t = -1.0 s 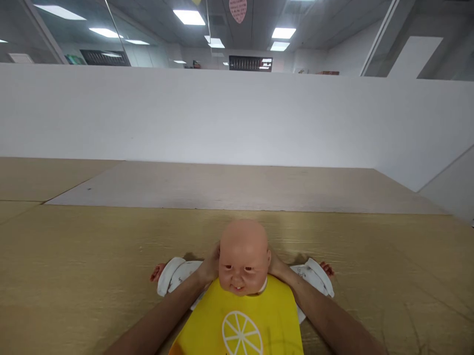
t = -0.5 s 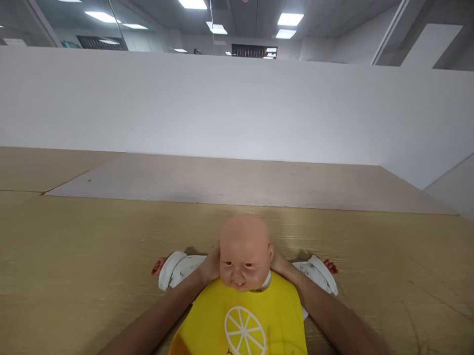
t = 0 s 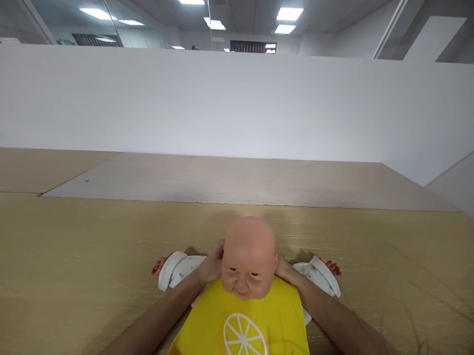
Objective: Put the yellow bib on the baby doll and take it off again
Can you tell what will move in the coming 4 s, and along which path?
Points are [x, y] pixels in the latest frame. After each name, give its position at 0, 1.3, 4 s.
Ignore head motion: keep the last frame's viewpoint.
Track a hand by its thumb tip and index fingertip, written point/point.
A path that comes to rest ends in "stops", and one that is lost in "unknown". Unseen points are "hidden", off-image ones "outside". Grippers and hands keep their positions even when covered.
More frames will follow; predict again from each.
yellow bib with orange pocket: [244, 333] [243, 313] [400, 293]
baby doll in white pajamas: [247, 296] [248, 278] [246, 318]
left hand: [248, 263]/[247, 254] [226, 253]/[240, 240] [215, 241]/[225, 226]

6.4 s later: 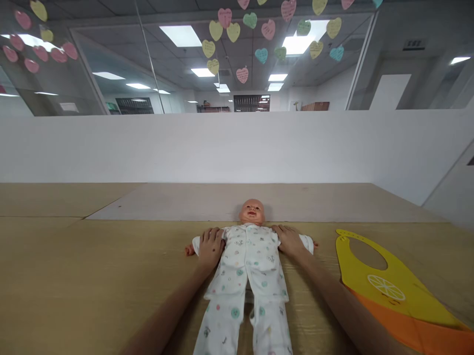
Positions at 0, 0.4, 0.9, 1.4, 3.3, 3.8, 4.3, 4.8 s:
baby doll in white pajamas: [248, 268] [252, 247] [253, 243] [253, 242] [254, 247] stops
left hand: [221, 239]/[223, 232] [222, 228]/[220, 232] [221, 223]/[219, 226] [219, 223]/[219, 225] [257, 339]/[256, 336] unknown
right hand: [279, 239]/[273, 231] [278, 220]/[275, 213] [279, 212]/[278, 207] [275, 217]/[272, 211] [263, 315]/[258, 323] unknown

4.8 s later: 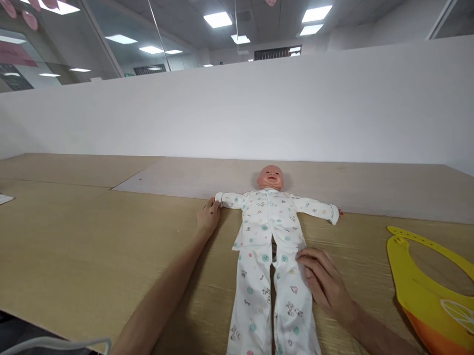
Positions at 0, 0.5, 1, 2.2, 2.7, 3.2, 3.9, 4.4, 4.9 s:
left hand: [219, 207]/[220, 207] [216, 207]/[218, 204] [212, 207]/[213, 200] [212, 207]/[212, 200] [212, 209]/[210, 202] [211, 209]/[213, 202] [210, 209]/[212, 201] [209, 209]/[209, 201] [208, 205]/[210, 205]
right hand: [310, 270]/[298, 265] [309, 263]/[301, 256] [328, 237]/[325, 227] [342, 220]/[339, 208] [341, 219]/[341, 209] [343, 219]/[341, 209] [342, 220]/[341, 209] [344, 219]/[345, 211] [357, 215]/[362, 210]

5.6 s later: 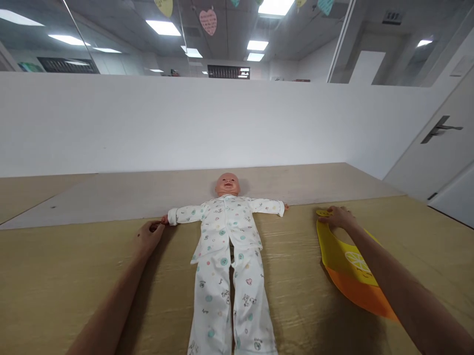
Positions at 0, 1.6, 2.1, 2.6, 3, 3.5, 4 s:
yellow bib with orange pocket: [357, 262] [354, 259] [282, 270] [228, 322] [213, 241] [226, 236] [225, 238]
left hand: [163, 224]/[163, 224] [161, 226]/[160, 225] [250, 336]/[254, 253] [210, 271]/[224, 260] [207, 225]/[211, 206] [211, 231]/[212, 217] [208, 227]/[210, 216]
right hand: [319, 219]/[327, 211] [330, 211]/[325, 210] [349, 222]/[349, 230] [208, 178]/[220, 188] [207, 171]/[210, 175] [216, 187]/[218, 183] [220, 189]/[224, 183]

